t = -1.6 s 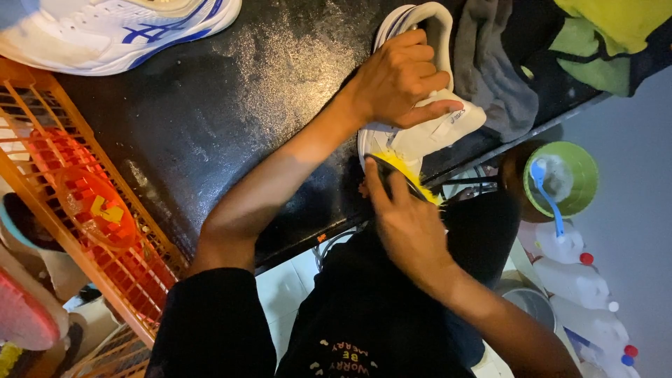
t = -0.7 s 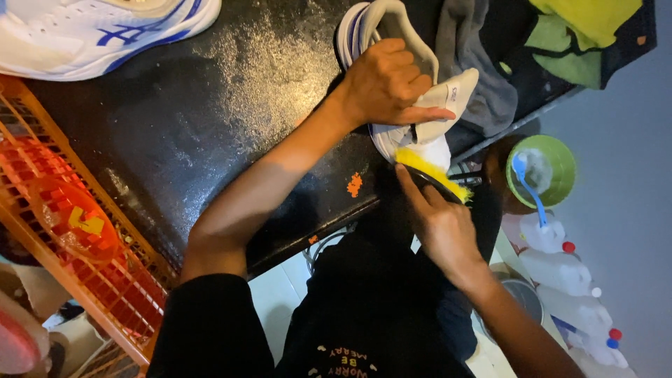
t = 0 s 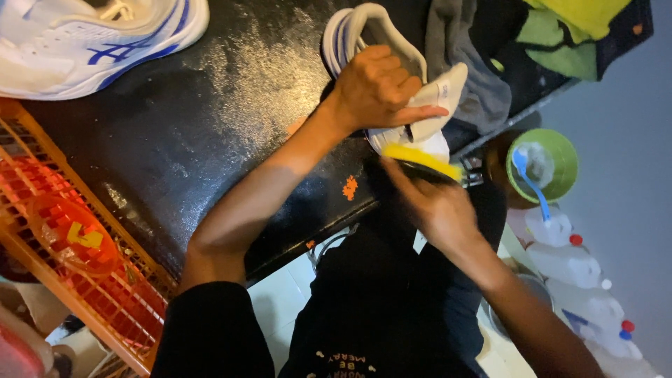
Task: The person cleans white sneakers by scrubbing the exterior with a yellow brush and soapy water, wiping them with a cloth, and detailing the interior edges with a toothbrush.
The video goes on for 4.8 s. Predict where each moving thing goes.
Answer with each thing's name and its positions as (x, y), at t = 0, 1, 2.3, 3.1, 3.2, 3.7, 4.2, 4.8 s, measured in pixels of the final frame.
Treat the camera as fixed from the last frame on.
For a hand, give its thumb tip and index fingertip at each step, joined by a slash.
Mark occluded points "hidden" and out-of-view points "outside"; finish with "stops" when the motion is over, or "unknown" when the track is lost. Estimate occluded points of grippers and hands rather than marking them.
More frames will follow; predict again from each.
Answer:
white and blue sneaker: (401, 92) (406, 88) (408, 93) (395, 86) (397, 89) (390, 96) (413, 105) (405, 115)
yellow scrub brush with black handle: (422, 165) (451, 163) (399, 153) (450, 153) (397, 155) (477, 155) (579, 155) (564, 45)
left hand: (450, 113)/(401, 96) (451, 109)/(399, 98) (447, 109)/(395, 97) (441, 102)/(391, 96) (442, 105)/(392, 95) (433, 105)/(383, 94) (427, 113)/(389, 83) (408, 124)/(387, 83)
right hand: (411, 194)/(390, 162) (435, 192)/(419, 157) (372, 179)/(388, 169) (427, 186)/(452, 178) (388, 166)/(404, 201) (472, 173)/(486, 184) (571, 167)/(567, 187) (534, 77)/(535, 65)

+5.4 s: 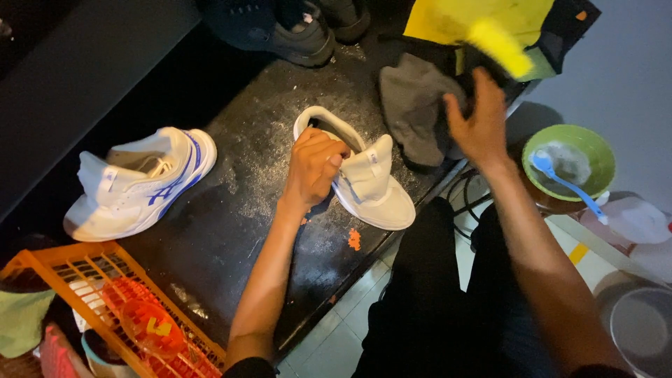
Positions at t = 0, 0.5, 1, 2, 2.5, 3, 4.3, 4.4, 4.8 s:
white and blue sneaker: (357, 171) (352, 173) (332, 136) (329, 128) (331, 130) (321, 134) (357, 160) (360, 163) (351, 154)
yellow scrub brush with black handle: (496, 53) (467, 91) (395, 128) (405, 134) (404, 136) (372, 105) (432, 149) (436, 154) (445, 108)
gray and green microfiber cloth: (420, 105) (397, 172) (362, 236) (363, 179) (361, 174) (354, 164) (397, 189) (403, 199) (396, 171)
left hand: (335, 156)/(344, 162) (345, 168)/(360, 161) (345, 176)/(350, 168) (350, 177)/(353, 169) (362, 167)/(355, 171) (358, 164)/(352, 170) (365, 169)/(359, 166) (365, 171)/(357, 166) (363, 167)/(353, 160)
right hand: (449, 100)/(476, 71) (421, 163)/(442, 118) (388, 188)/(389, 167) (375, 176)/(376, 157) (366, 178)/(374, 156) (363, 135)/(361, 132) (418, 183)/(418, 169) (427, 188)/(426, 173) (433, 137)/(429, 138)

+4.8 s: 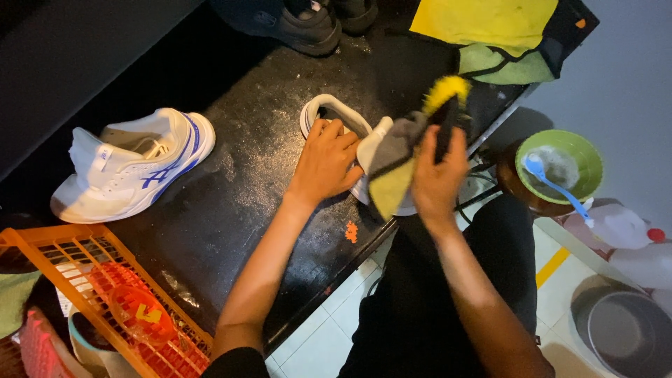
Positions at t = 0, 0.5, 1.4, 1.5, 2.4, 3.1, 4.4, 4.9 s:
white and blue sneaker: (352, 147) (342, 145) (349, 146) (348, 145) (349, 154) (345, 153) (325, 142) (315, 143)
yellow scrub brush with black handle: (447, 105) (409, 157) (428, 177) (417, 185) (427, 149) (456, 124) (425, 62) (375, 185)
gray and green microfiber cloth: (397, 166) (385, 195) (383, 196) (380, 193) (409, 194) (415, 168) (406, 111) (409, 122)
left hand: (363, 161)/(354, 153) (359, 151)/(354, 142) (359, 149)/(347, 159) (357, 149)/(347, 159) (364, 156)/(346, 161) (354, 149)/(342, 160) (315, 121)/(295, 92) (295, 119)/(288, 76)
right hand: (435, 134)/(430, 134) (382, 184)/(398, 176) (394, 192)/(407, 194) (382, 197)/(396, 201) (413, 182)/(418, 169) (435, 146)/(442, 137) (427, 77)/(434, 76) (377, 193)/(388, 182)

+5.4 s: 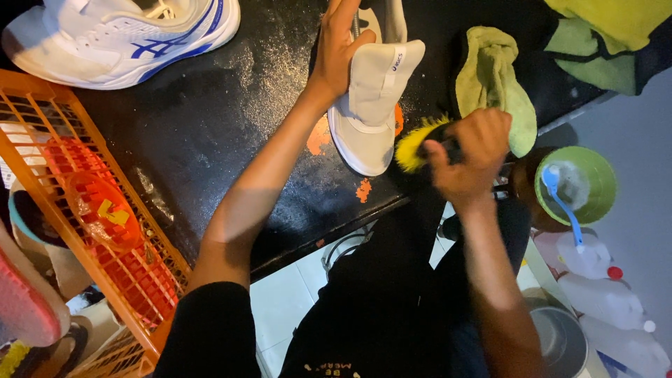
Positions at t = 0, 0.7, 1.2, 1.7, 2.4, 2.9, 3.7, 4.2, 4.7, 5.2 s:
white and blue sneaker: (370, 84) (372, 93) (376, 91) (381, 101) (385, 104) (388, 99) (388, 113) (379, 122) (386, 121) (392, 112)
yellow scrub brush with black handle: (428, 144) (405, 127) (398, 142) (391, 170) (389, 165) (415, 138) (428, 128) (421, 135) (395, 165) (424, 124)
left hand: (367, 34)/(377, 0) (370, 47)/(393, 13) (375, 48)/(393, 20) (379, 58)/(400, 29) (386, 58)/(406, 27) (385, 58)/(409, 26) (402, 73)/(400, 80) (412, 109)/(410, 101) (411, 108)/(406, 92) (412, 99)/(402, 86)
right hand: (428, 145)/(450, 138) (405, 149)/(418, 160) (395, 160)/(407, 168) (396, 185)/(406, 196) (392, 183)/(402, 196) (420, 154)/(425, 172) (419, 140)/(435, 153) (415, 148)/(426, 156) (380, 180)/(399, 188) (437, 123)/(447, 142)

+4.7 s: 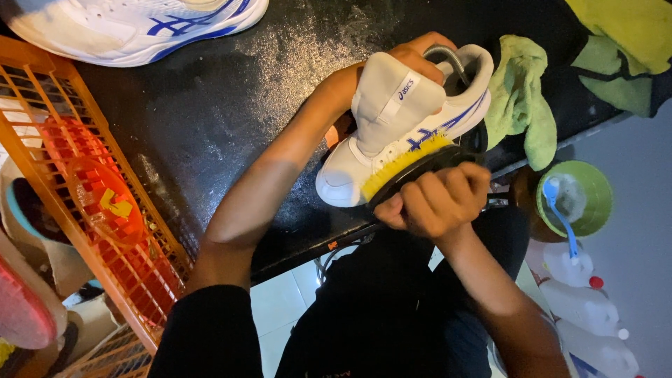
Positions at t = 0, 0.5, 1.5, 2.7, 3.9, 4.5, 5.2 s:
white and blue sneaker: (404, 124) (411, 115) (416, 122) (422, 118) (424, 122) (415, 120) (404, 108)
yellow scrub brush with black handle: (418, 171) (448, 131) (426, 178) (452, 154) (434, 178) (545, 134) (437, 128)
left hand: (431, 112)/(427, 95) (434, 103)/(424, 89) (438, 90)/(438, 89) (448, 96)/(440, 91) (454, 103)/(442, 97) (445, 90)/(429, 92) (436, 82)/(416, 84)
right hand: (403, 186)/(420, 195) (463, 132)/(470, 151) (425, 195)/(435, 164) (439, 178)/(451, 156) (419, 191)/(422, 166) (541, 131)/(570, 143) (434, 132)/(449, 153)

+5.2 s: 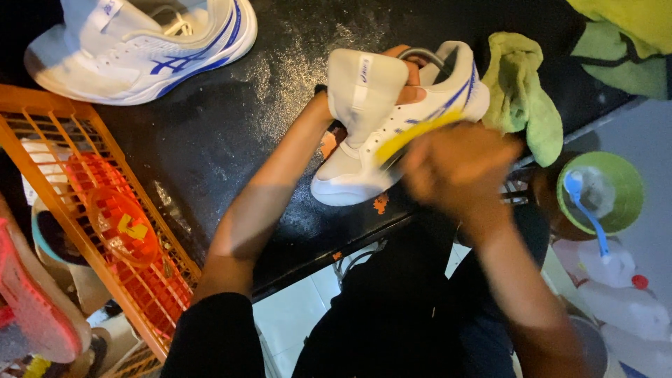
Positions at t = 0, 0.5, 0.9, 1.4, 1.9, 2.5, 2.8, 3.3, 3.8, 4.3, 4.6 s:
white and blue sneaker: (394, 121) (395, 122) (390, 124) (393, 124) (400, 134) (410, 135) (417, 132) (416, 115) (441, 114) (437, 116) (435, 109)
yellow scrub brush with black handle: (422, 140) (429, 133) (416, 143) (512, 104) (510, 135) (497, 157) (426, 184) (413, 179) (431, 188) (430, 193) (444, 163)
left hand: (422, 94)/(404, 97) (413, 97)/(407, 97) (411, 105)/(410, 103) (426, 94)/(412, 98) (441, 113)/(430, 104) (446, 98)/(459, 96) (433, 100)/(475, 89) (439, 82)/(463, 75) (440, 81)/(478, 73) (435, 86)/(473, 70) (432, 80)/(474, 56)
right hand: (419, 143)/(436, 163) (412, 146)/(430, 162) (401, 154)/(419, 174) (550, 93)/(551, 131) (537, 119)/(545, 131) (513, 164)/(523, 151) (451, 175)/(456, 161) (432, 172)/(445, 142) (459, 170)/(462, 157) (457, 180)/(460, 167) (477, 140)/(481, 128)

